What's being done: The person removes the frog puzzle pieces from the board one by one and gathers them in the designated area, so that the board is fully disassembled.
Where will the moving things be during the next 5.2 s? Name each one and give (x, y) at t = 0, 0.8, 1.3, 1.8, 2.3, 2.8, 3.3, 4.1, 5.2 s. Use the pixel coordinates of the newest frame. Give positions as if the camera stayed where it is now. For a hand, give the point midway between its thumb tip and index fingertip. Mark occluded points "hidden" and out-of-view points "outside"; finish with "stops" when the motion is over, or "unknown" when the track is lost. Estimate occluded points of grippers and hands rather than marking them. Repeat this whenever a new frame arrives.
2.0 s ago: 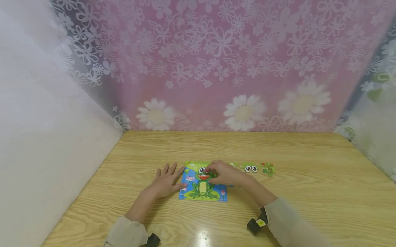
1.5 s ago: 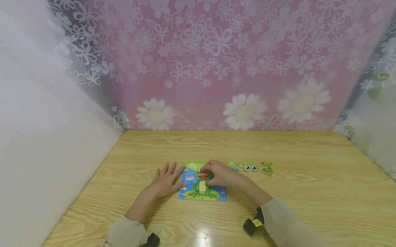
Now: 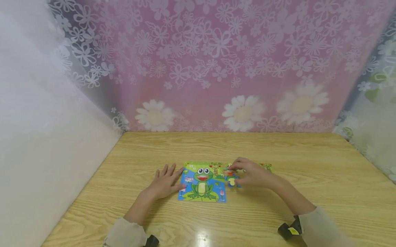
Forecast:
frog mouth puzzle piece: (231, 177) (251, 182) (252, 183) (253, 184) hidden hidden hidden hidden (253, 184)
green and blue pond bank puzzle piece: (218, 180) (218, 180) (218, 180) (218, 180) (218, 180) (218, 180) (217, 179) (218, 178) (264, 176)
right hand: (235, 175) (255, 181) (256, 183) (256, 183) (241, 178) (220, 179) (218, 180) (219, 178) (265, 175)

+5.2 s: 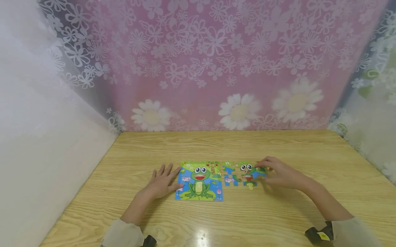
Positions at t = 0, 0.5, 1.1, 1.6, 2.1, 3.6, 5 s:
green and blue pond bank puzzle piece: (260, 174) (268, 178) (268, 181) stops
right hand: (261, 172) (271, 177) (272, 181) (272, 181) (261, 177) (192, 187) (196, 182)

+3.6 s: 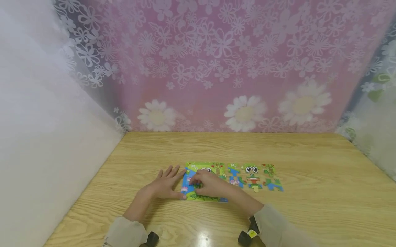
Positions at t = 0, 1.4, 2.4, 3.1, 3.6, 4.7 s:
blue lotus corner puzzle piece: (189, 191) (193, 187) (235, 194) (238, 197) (238, 198) (238, 201)
right hand: (197, 188) (201, 183) (239, 191) (243, 195) (242, 194) (213, 190)

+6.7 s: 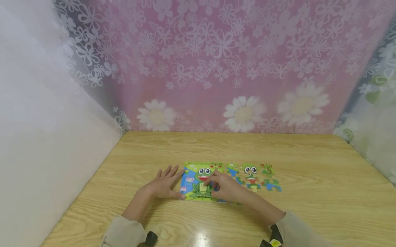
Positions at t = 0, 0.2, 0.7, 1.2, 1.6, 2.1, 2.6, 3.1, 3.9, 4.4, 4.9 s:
frog belly puzzle piece: (204, 189) (206, 189) (229, 188) (249, 193) (255, 197) stops
blue corner puzzle piece with lily pad edge: (220, 195) (220, 195) (220, 195) (220, 195) (220, 195) (220, 195) (220, 195) (220, 195) (220, 193) (220, 191) (244, 186)
right hand: (212, 189) (214, 188) (239, 187) (259, 193) (265, 197) (265, 199) (263, 194) (231, 187) (221, 191) (222, 190) (246, 187)

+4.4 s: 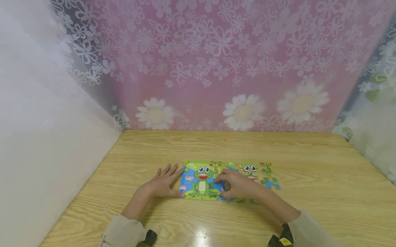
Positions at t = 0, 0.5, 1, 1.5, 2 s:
blue corner puzzle piece with lily pad edge: (220, 189) (243, 186) (267, 189) (276, 195) (278, 199)
right hand: (221, 188) (245, 186) (270, 189) (280, 198) (282, 201)

